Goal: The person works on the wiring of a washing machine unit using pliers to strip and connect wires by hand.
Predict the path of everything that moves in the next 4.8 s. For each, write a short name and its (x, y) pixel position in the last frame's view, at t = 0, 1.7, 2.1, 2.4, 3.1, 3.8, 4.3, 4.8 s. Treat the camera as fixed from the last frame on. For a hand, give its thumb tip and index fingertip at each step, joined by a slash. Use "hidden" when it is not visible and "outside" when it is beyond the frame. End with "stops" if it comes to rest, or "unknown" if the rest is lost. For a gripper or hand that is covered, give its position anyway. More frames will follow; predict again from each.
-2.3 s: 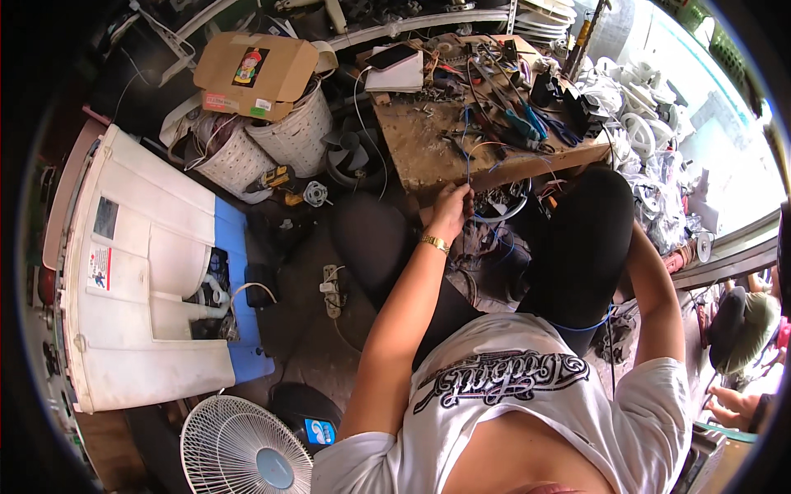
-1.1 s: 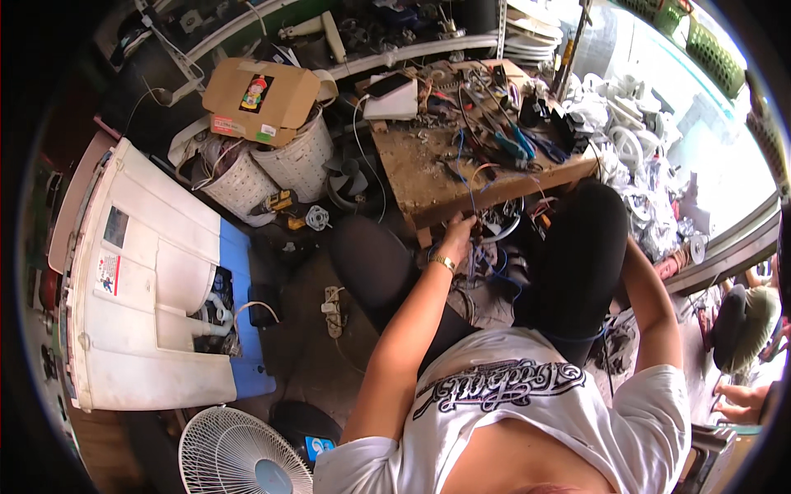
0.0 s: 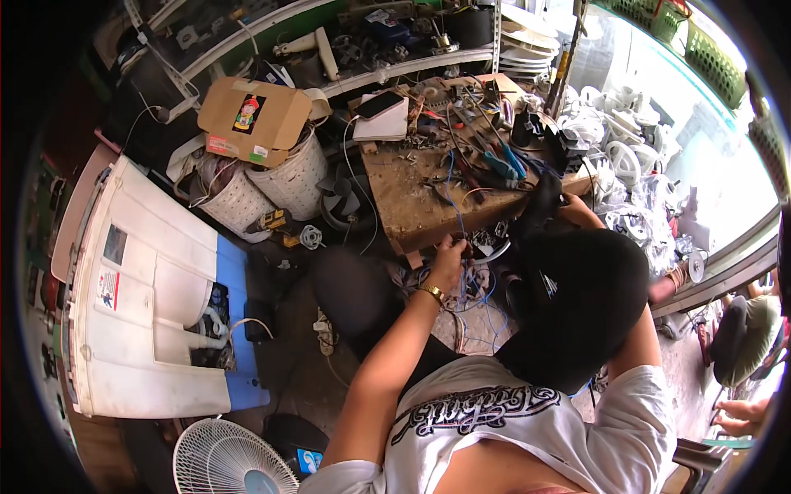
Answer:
black and yellow utility knife: hidden (393, 292) (387, 297) (390, 297) (432, 268) (469, 248) (485, 255) (483, 241)
long blue insulated wire: (461, 226) (411, 243) (410, 246) (410, 248) (401, 254) (411, 249) (429, 273) (469, 221)
left hand: (464, 240)/(464, 239) (352, 282)/(348, 280) (355, 283)/(350, 282) (357, 288)/(351, 287) (355, 291)/(350, 291) (354, 290)/(349, 289) (397, 333)/(400, 328) (456, 212)/(464, 211)
right hand: (558, 211)/(556, 197) (375, 276)/(372, 271) (369, 279)/(365, 276) (372, 279)/(370, 280) (421, 242)/(420, 247) (460, 216)/(459, 220) (485, 215)/(484, 222) (473, 207)/(473, 207)

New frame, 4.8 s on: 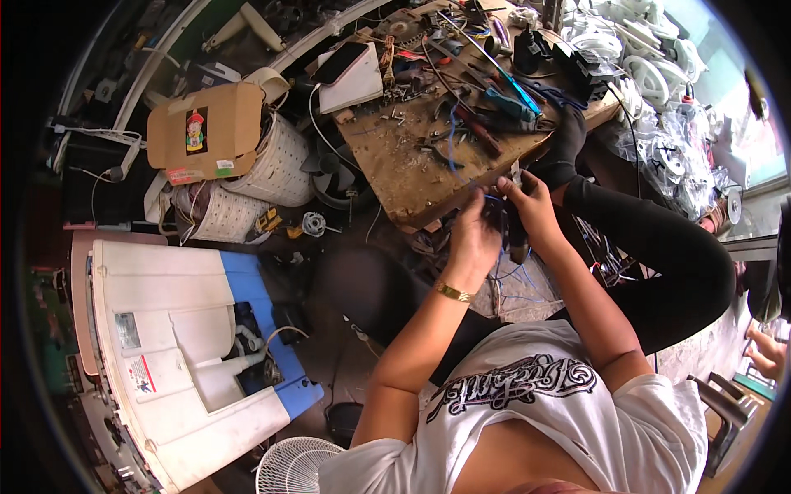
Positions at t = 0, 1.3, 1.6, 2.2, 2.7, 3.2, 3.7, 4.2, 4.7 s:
black and yellow utility knife: (517, 222) (560, 148) (626, 140) (593, 143) (544, 150) (464, 296) (463, 294) (481, 265) (501, 226)
long blue insulated wire: (496, 199) (524, 224) (515, 157) (531, 150) (466, 231) (463, 233) (465, 233) (451, 244) (454, 232)
left hand: (476, 189)/(487, 186) (539, 256)/(543, 233) (511, 190)/(501, 188) (527, 174)/(517, 176) (428, 282)/(427, 273) (419, 286)/(418, 285) (418, 290)/(416, 289) (419, 295)/(415, 295) (411, 301)/(409, 302)
right hand: (497, 181)/(497, 177) (550, 95)/(549, 104) (615, 106)/(618, 114) (603, 118)/(613, 118) (541, 124)/(534, 113) (442, 278)/(436, 269) (439, 282)/(434, 274) (460, 242)/(458, 243) (483, 197)/(479, 197)

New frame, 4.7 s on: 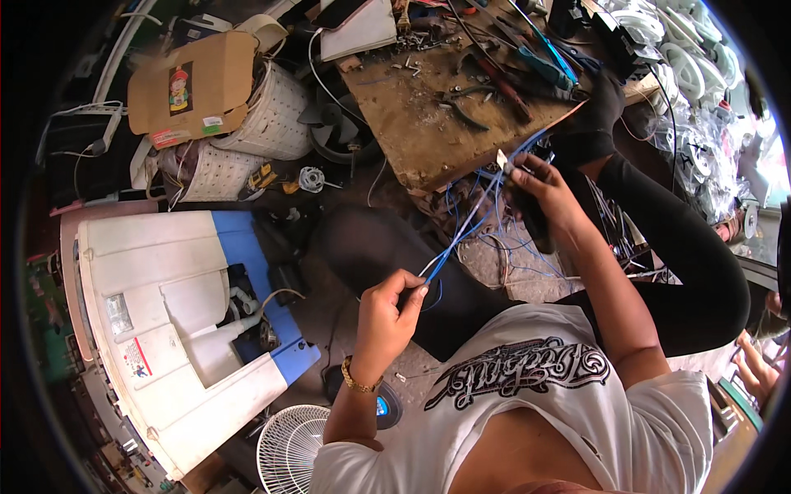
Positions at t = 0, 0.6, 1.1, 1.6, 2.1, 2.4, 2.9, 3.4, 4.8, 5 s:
black and yellow utility knife: (529, 207) (565, 171) (545, 203) (545, 202) (550, 198) (561, 185) (578, 169) (617, 144) (634, 130) (637, 136)
long blue insulated wire: (476, 210) (479, 213) (471, 217) (471, 223) (477, 232) (519, 157) (545, 148) (525, 182) (530, 131) (536, 144)
left hand: (422, 289)/(420, 288) (405, 299)/(402, 299) (399, 302)/(397, 303) (397, 310)/(395, 310) (411, 324)/(408, 321) (437, 214)/(447, 191) (543, 137)/(558, 134) (467, 223)/(454, 219) (558, 140)/(564, 145) (538, 161)/(547, 172)
right hand: (512, 172)/(505, 170) (560, 126)/(550, 125) (532, 160)/(523, 151) (532, 159)/(524, 155) (542, 156)/(530, 147) (561, 146)/(536, 148) (574, 129)/(562, 130) (621, 94)/(616, 98) (633, 114)/(627, 115) (636, 125)/(630, 128)

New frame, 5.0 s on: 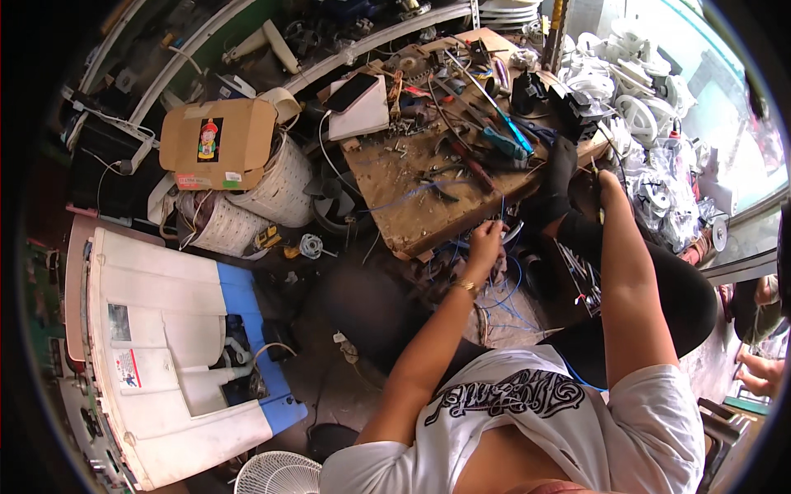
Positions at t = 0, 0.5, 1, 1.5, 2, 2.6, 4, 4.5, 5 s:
black and yellow utility knife: (596, 189) (542, 204) (440, 313) (440, 311) (466, 282) (496, 247) (519, 239) (517, 238) (527, 231)
long blue insulated wire: (502, 210) (445, 240) (450, 252) (450, 251) (436, 261) (442, 254) (450, 253) (450, 255) (456, 251)
left hand: (499, 222)/(508, 231) (392, 284)/(396, 283) (395, 304)/(392, 304) (394, 304)/(393, 305) (396, 308)/(393, 308) (396, 308)/(393, 308) (389, 307)/(386, 307) (393, 309)/(391, 308) (396, 311)/(392, 313)
right hand: (593, 179)/(588, 183) (531, 177)/(522, 173) (420, 293)/(416, 285) (419, 291)/(416, 284) (449, 255)/(445, 253) (480, 216)/(477, 215) (505, 210)/(500, 210) (504, 209)/(500, 207) (514, 196)/(509, 197)

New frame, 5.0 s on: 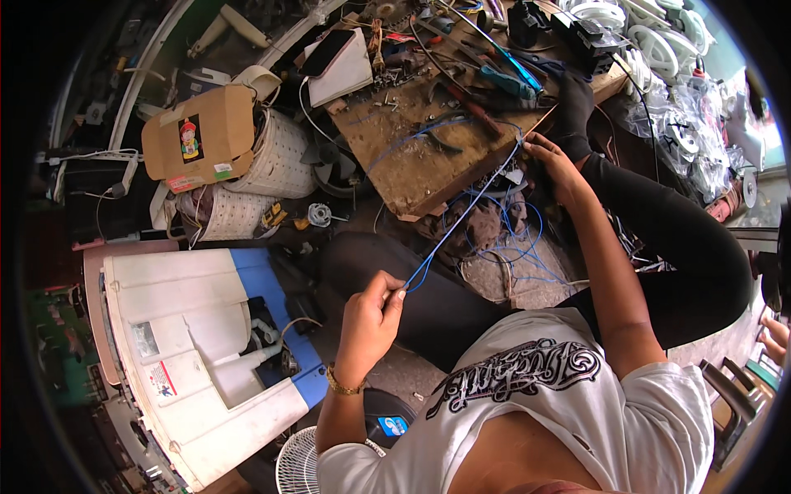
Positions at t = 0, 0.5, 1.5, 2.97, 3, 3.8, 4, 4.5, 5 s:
black and yellow utility knife: (544, 183) (530, 216) (453, 231) (614, 101) (608, 103) (507, 240) (492, 243) (498, 240) (501, 243)
long blue insulated wire: (463, 215) (515, 180) (443, 176) (505, 147) (500, 147) (495, 174) (495, 185) (496, 181) (495, 190)
left hand: (401, 291)/(398, 293) (493, 138)/(521, 153) (263, 271)/(276, 257) (494, 156)/(493, 154) (494, 157)/(493, 156) (453, 219)/(449, 213) (457, 226)/(454, 222) (461, 230)/(460, 225) (465, 231)/(464, 228)
right hand: (526, 144)/(520, 145) (517, 186)/(515, 178) (423, 186)/(417, 187) (593, 64)/(593, 77) (591, 66)/(591, 79) (490, 212)/(485, 208) (473, 219)/(471, 210) stops

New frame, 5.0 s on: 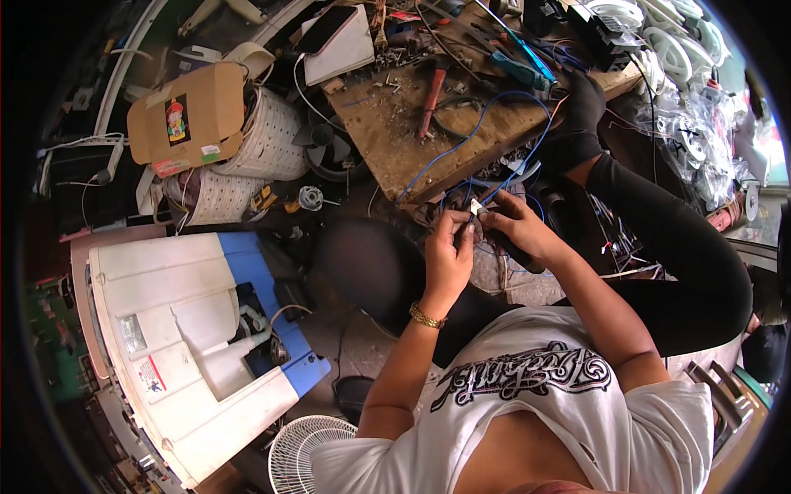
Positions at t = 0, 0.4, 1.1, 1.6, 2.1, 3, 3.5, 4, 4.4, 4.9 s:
black and yellow utility knife: (508, 241) (510, 238) (538, 188) (552, 154) (562, 156) (580, 140) (505, 239) (489, 245) (468, 250) (490, 278)
long blue insulated wire: (504, 184) (504, 183) (491, 182) (495, 173) (534, 163) (506, 162) (417, 207) (431, 220) (438, 230) (448, 236)
left hand: (469, 226)/(469, 223) (470, 231)/(468, 224) (462, 228)/(461, 221) (455, 224)/(454, 219) (519, 193)/(525, 193) (440, 160)/(447, 175) (324, 230)/(329, 236) (377, 255)/(344, 238) (395, 252)/(399, 244) (407, 271)/(409, 251)
right hand: (481, 214)/(478, 206) (482, 211)/(478, 205) (517, 153)/(510, 149) (538, 121)/(531, 116) (556, 113)/(543, 110) (574, 90)/(566, 96) (471, 172)/(456, 196) (445, 192)/(447, 205) (456, 265)/(448, 235) (460, 223)/(456, 224)

